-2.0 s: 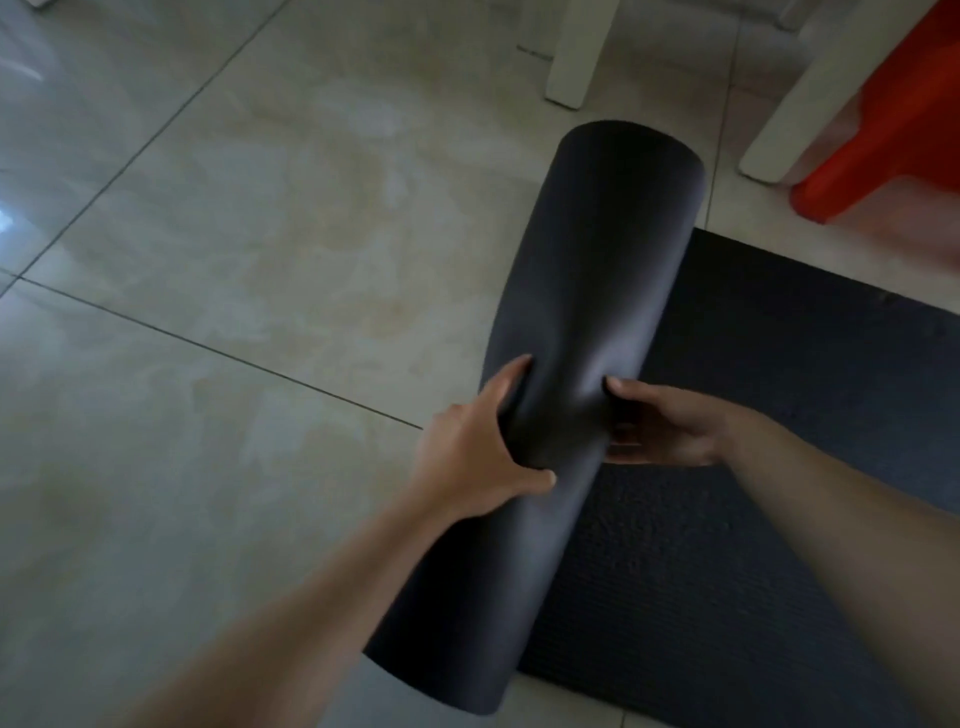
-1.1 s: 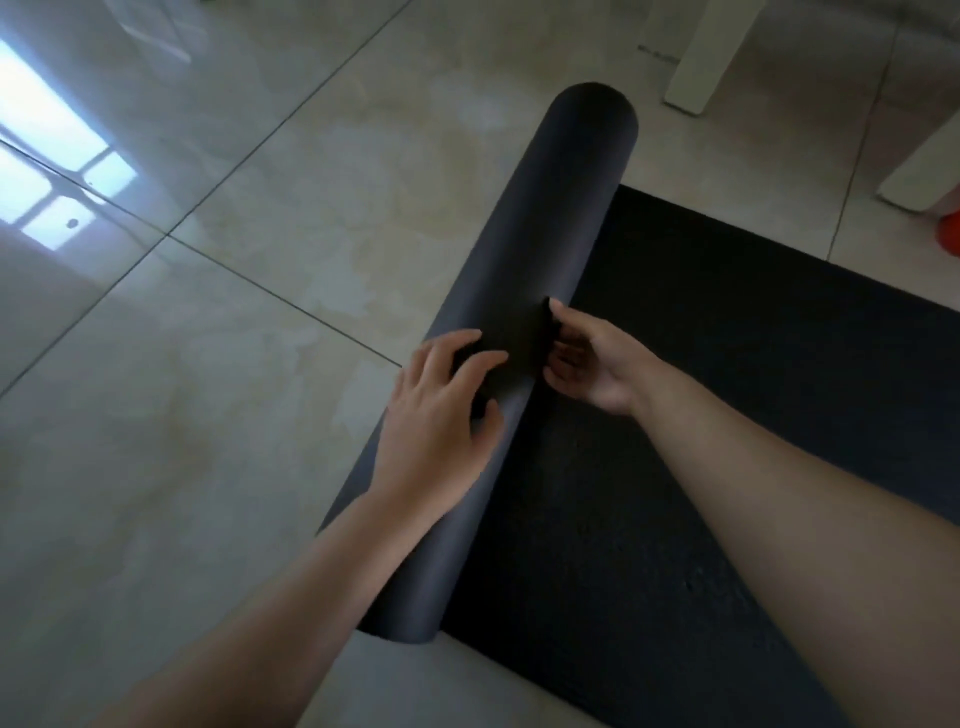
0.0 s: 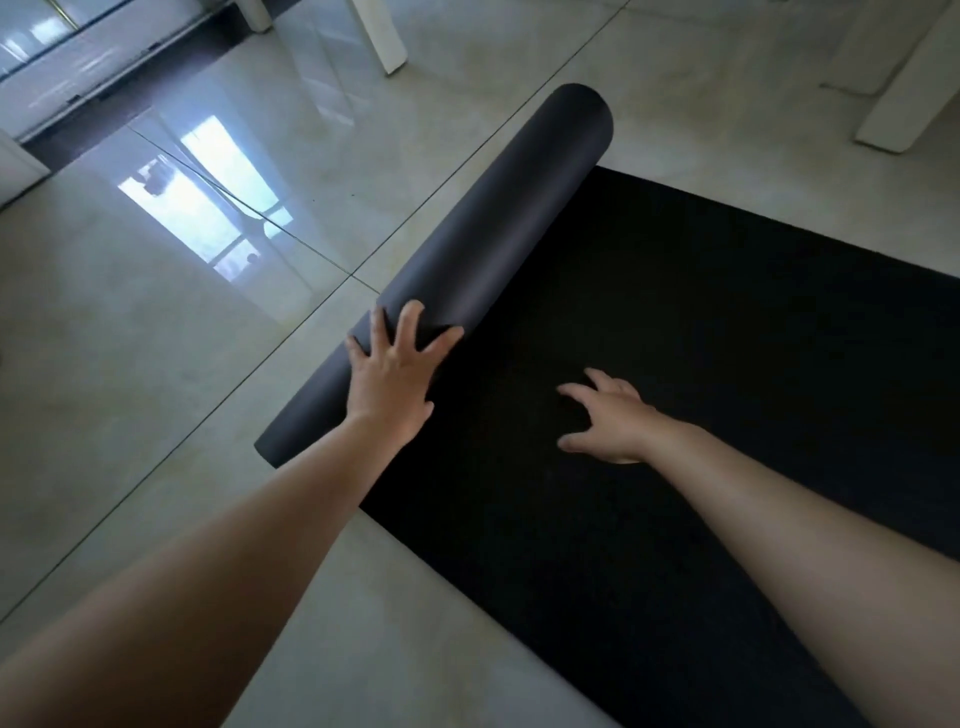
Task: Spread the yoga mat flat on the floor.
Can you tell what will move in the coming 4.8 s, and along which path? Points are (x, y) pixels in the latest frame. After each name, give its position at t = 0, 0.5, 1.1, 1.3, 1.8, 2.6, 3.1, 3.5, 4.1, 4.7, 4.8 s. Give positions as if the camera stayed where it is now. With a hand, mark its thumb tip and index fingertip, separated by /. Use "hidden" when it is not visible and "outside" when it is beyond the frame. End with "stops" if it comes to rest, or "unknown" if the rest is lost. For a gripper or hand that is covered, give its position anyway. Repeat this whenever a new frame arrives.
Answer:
black yoga mat: (630, 398) (583, 368) (608, 378) (624, 377) (601, 393) (712, 459) (600, 385) (557, 355) (524, 328) (763, 420) (763, 420)
left hand: (433, 398)/(457, 320) (379, 356)/(382, 258) (405, 311)/(377, 290) (407, 336)/(370, 326) (455, 423)/(443, 364) (529, 404)/(508, 348) (456, 435)/(471, 381) (380, 360)/(374, 292) (350, 345)/(353, 288) (647, 495)/(666, 442) (718, 579)/(746, 516)
right hand: (556, 439)/(555, 382) (494, 380)/(512, 340) (520, 451)/(526, 355) (522, 451)/(527, 356) (513, 320)/(546, 339) (610, 322)/(594, 348) (493, 295)/(475, 290) (439, 371)/(449, 337) (403, 357)/(412, 302) (725, 550)/(709, 506) (827, 650)/(806, 580)

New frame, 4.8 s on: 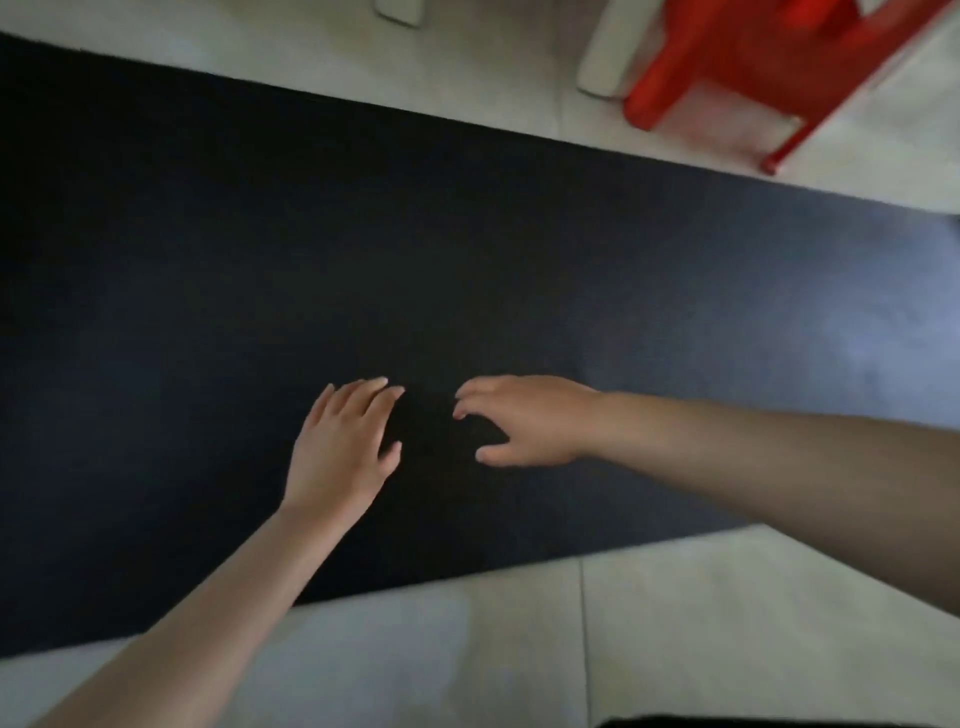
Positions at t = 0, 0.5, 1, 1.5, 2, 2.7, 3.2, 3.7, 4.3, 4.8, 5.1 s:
black yoga mat: (465, 315) (612, 342) (606, 354) (465, 397) (495, 394) (485, 409) (679, 344) stops
left hand: (402, 443)/(401, 382) (521, 573)/(550, 491) (407, 538)/(492, 481) (307, 653)/(373, 565) (330, 601)/(411, 549) (217, 698)/(321, 609) (434, 578)/(442, 525) (920, 452)/(876, 431) unknown
right hand: (474, 445)/(454, 405) (633, 548)/(585, 465) (654, 519)/(602, 465) (547, 582)/(494, 526) (577, 609)/(520, 549) (540, 674)/(502, 596) (627, 543)/(606, 487) outside unknown

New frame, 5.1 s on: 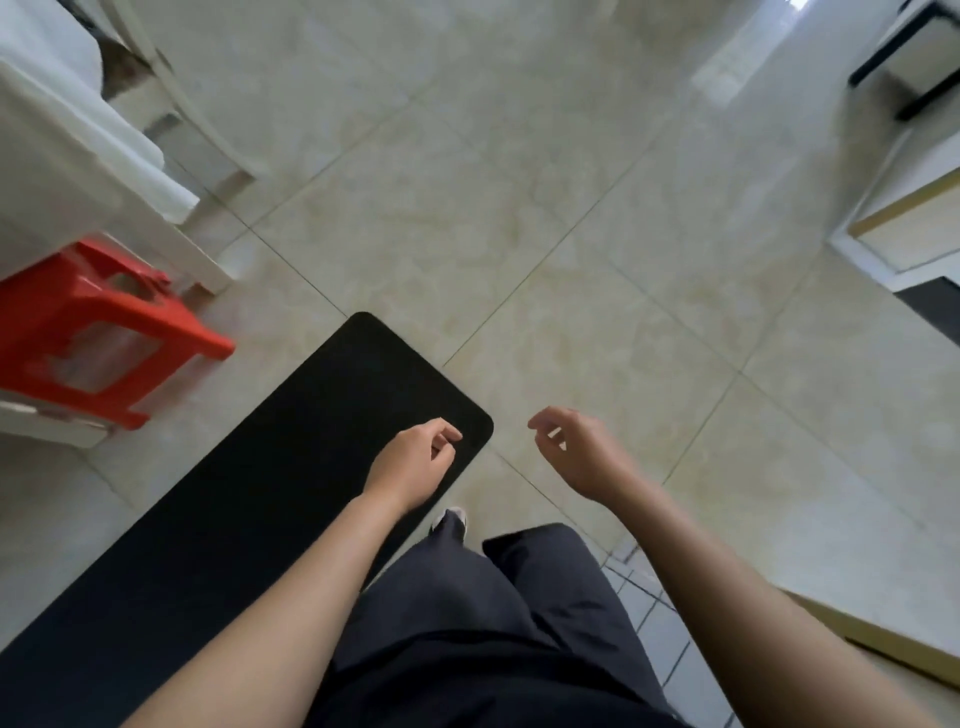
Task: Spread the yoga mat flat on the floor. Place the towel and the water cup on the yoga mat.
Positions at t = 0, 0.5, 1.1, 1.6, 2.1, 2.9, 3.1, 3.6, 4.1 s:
left hand: (450, 445)/(460, 440) (498, 216)/(500, 215) (372, 47)/(375, 51) outside outside outside outside outside outside
right hand: (540, 435)/(529, 429) (576, 169)/(562, 176) (436, 14)/(423, 26) outside outside outside outside outside outside

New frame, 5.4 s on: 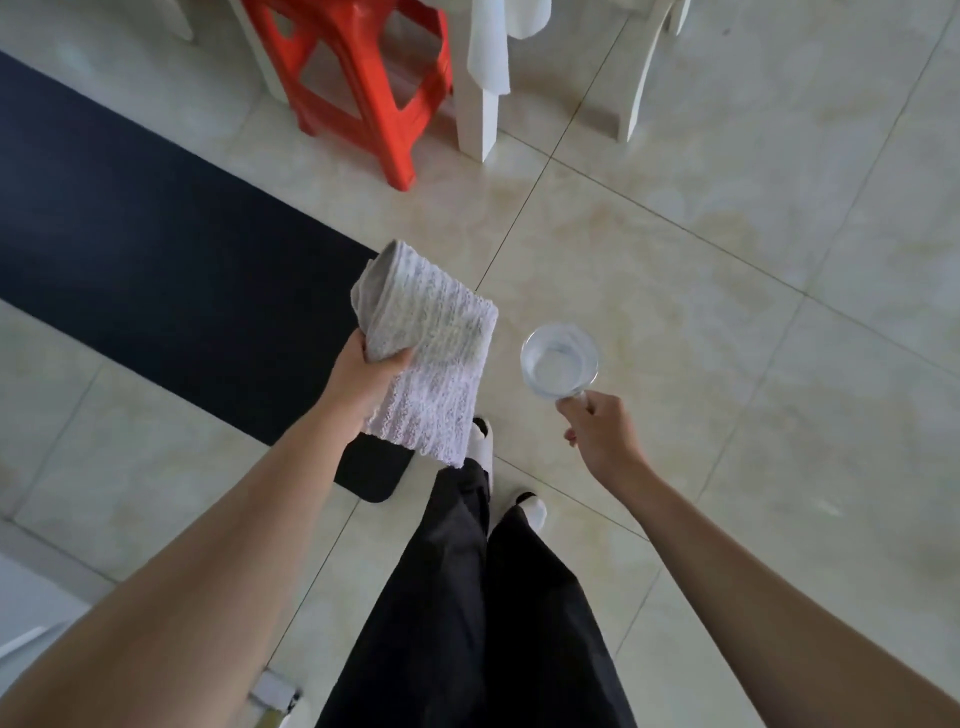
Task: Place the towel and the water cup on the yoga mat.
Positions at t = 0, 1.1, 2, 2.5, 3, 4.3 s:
black yoga mat: (173, 270) (173, 270) (173, 270) (173, 270) (319, 388) (360, 367)
folded gray towel: (425, 353) (437, 334) (432, 339) (411, 354) (411, 354) (419, 348)
clear water cup with handle: (559, 363) (500, 340) stops
left hand: (417, 350)/(387, 326) (422, 332)/(414, 312) (400, 335)/(385, 329) (434, 424)/(409, 390) (412, 434)/(406, 425) (456, 371)/(450, 355)
right hand: (561, 402)/(584, 424) (502, 356)/(508, 366) (494, 387)/(499, 382) (455, 372)/(456, 370) (437, 383)/(436, 378) (518, 346)/(515, 339)

